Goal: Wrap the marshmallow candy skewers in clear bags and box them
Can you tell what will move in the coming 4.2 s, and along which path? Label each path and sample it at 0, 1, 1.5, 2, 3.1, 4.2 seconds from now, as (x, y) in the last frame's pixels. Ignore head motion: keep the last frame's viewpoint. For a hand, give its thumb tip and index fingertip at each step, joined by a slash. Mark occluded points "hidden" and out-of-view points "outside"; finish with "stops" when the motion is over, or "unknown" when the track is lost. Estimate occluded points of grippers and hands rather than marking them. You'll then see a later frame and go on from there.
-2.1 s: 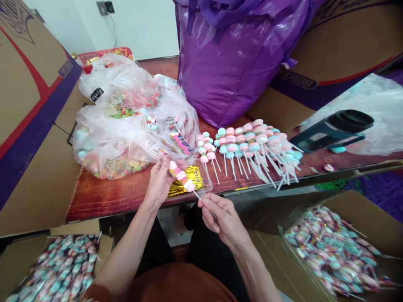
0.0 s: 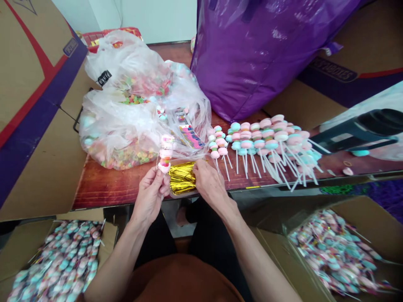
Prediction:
pink marshmallow skewer: (166, 154) (168, 151) (186, 149) (191, 151) (214, 158) (208, 153)
clear printed candy bag: (166, 151) (168, 147) (187, 146) (193, 147) (216, 154) (207, 149)
gold twist tie: hidden hidden (182, 168) (189, 170) (200, 178) (225, 172)
left hand: (166, 171)/(165, 176) (169, 166)/(163, 166) (181, 165)/(177, 166) (186, 166)/(184, 171) (204, 176)/(200, 174) (205, 157)/(220, 168)
right hand: (198, 170)/(193, 169) (195, 167)/(189, 168) (188, 170)/(186, 175) (194, 175)/(193, 178) (201, 177)/(201, 180) (224, 174)/(220, 182)

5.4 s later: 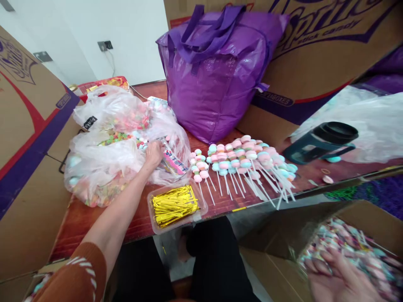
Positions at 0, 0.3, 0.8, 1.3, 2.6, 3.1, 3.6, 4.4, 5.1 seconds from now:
pink and blue marshmallow skewer: (222, 157) (222, 157) (222, 157) (222, 157) (223, 157) (210, 187) (199, 200) (186, 204) (184, 203)
clear printed candy bag: (165, 151) (174, 162) (179, 194) (180, 194) (172, 183) (166, 179) (164, 186) (166, 192) (167, 189)
left hand: (162, 148)/(163, 149) (173, 155)/(171, 159) (179, 190)/(180, 191) (182, 195)/(179, 194) (166, 174)/(163, 177) (155, 171)/(155, 175) (156, 176)/(156, 179) (157, 180)/(160, 180) (169, 186)/(174, 188)

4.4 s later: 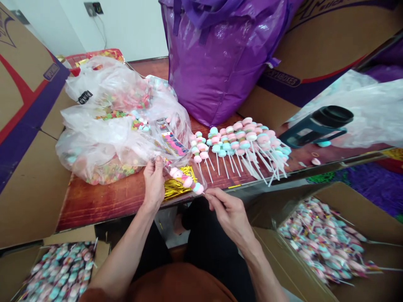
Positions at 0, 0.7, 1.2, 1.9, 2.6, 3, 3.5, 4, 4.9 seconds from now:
pink and blue marshmallow skewer: (187, 181) (186, 180) (182, 182) (180, 175) (179, 176) (182, 182) (176, 176) (175, 172) (170, 173)
left hand: (162, 156)/(164, 158) (173, 162)/(177, 165) (173, 163)/(177, 165) (184, 167)/(184, 168) (170, 152)/(177, 156) (172, 155)/(177, 168) (176, 161)/(185, 174) (179, 165)/(184, 171) (173, 162)/(181, 171)
right hand: (208, 195)/(204, 199) (200, 196)/(198, 204) (195, 199)/(191, 205) (194, 194)/(188, 195) (192, 193)/(186, 194) (198, 194)/(193, 196) (189, 191)/(182, 191) (186, 186)/(180, 189) (184, 186)/(184, 196)

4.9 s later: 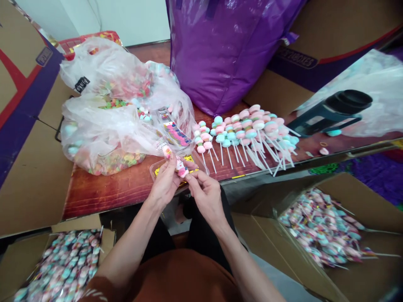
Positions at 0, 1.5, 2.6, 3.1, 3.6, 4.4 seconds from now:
pink and blue marshmallow skewer: (175, 161) (181, 149) (170, 155) (123, 176) (150, 162) (157, 149)
clear printed candy bag: (174, 159) (180, 146) (170, 154) (120, 173) (150, 158) (158, 145)
left hand: (177, 151)/(185, 160) (179, 164)/(180, 159) (184, 167)/(188, 171) (141, 193)/(148, 185) (153, 177)/(151, 182) (156, 164)/(158, 172)
right hand: (189, 175)/(188, 186) (189, 177)/(183, 175) (186, 184)/(183, 194) (150, 194)/(150, 214) (192, 175)/(192, 174) (188, 172)/(183, 173)

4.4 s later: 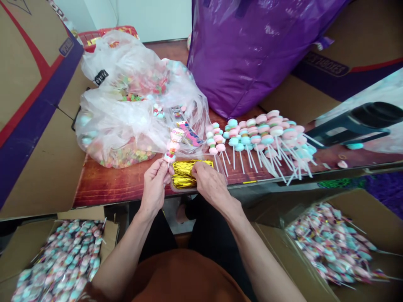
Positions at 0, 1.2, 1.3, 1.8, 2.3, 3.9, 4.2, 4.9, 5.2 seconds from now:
pink and blue marshmallow skewer: (173, 146) (191, 144) (191, 145) (203, 148) (193, 146) hidden hidden hidden hidden
clear printed candy bag: (174, 143) (192, 141) (193, 141) (204, 145) (194, 142) hidden hidden hidden hidden
gold twist tie: hidden (187, 163) (187, 163) (197, 171) (195, 162) hidden hidden hidden hidden
clear printed candy bag: hidden hidden hidden hidden hidden (178, 122) (175, 122) (192, 149) (199, 150)
left hand: (171, 161)/(172, 169) (187, 161)/(183, 164) (188, 161)/(184, 165) (196, 167)/(192, 172) (196, 164)/(191, 168) (178, 118)/(173, 114) (174, 118)/(171, 115) (202, 152)/(195, 151) (201, 148)/(198, 152)
right hand: (199, 173)/(193, 173) (193, 166)/(191, 170) (191, 165)/(190, 169) (197, 171)/(201, 177) (203, 169)/(194, 169) unknown

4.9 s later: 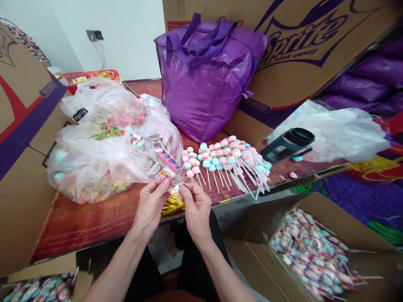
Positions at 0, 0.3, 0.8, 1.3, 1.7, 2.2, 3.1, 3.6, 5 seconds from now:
blue-topped marshmallow skewer: (205, 155) (205, 155) (206, 156) (204, 164) (196, 187) (186, 191) (179, 191) (177, 189) (160, 175)
left hand: (172, 181)/(168, 180) (171, 177)/(170, 180) (164, 169)/(161, 170) (154, 165)/(152, 171) (154, 166)/(152, 170) (160, 171)/(159, 173) (168, 177)/(171, 180) (174, 180)/(177, 184) (176, 189)/(178, 191)
right hand: (182, 186)/(179, 193) (191, 184)/(192, 198) (210, 168)/(207, 174) (216, 181)/(213, 180) (220, 204)/(214, 203) (207, 206)/(204, 208) (196, 206)/(194, 215) (190, 203)/(188, 213) (189, 199)/(188, 211)

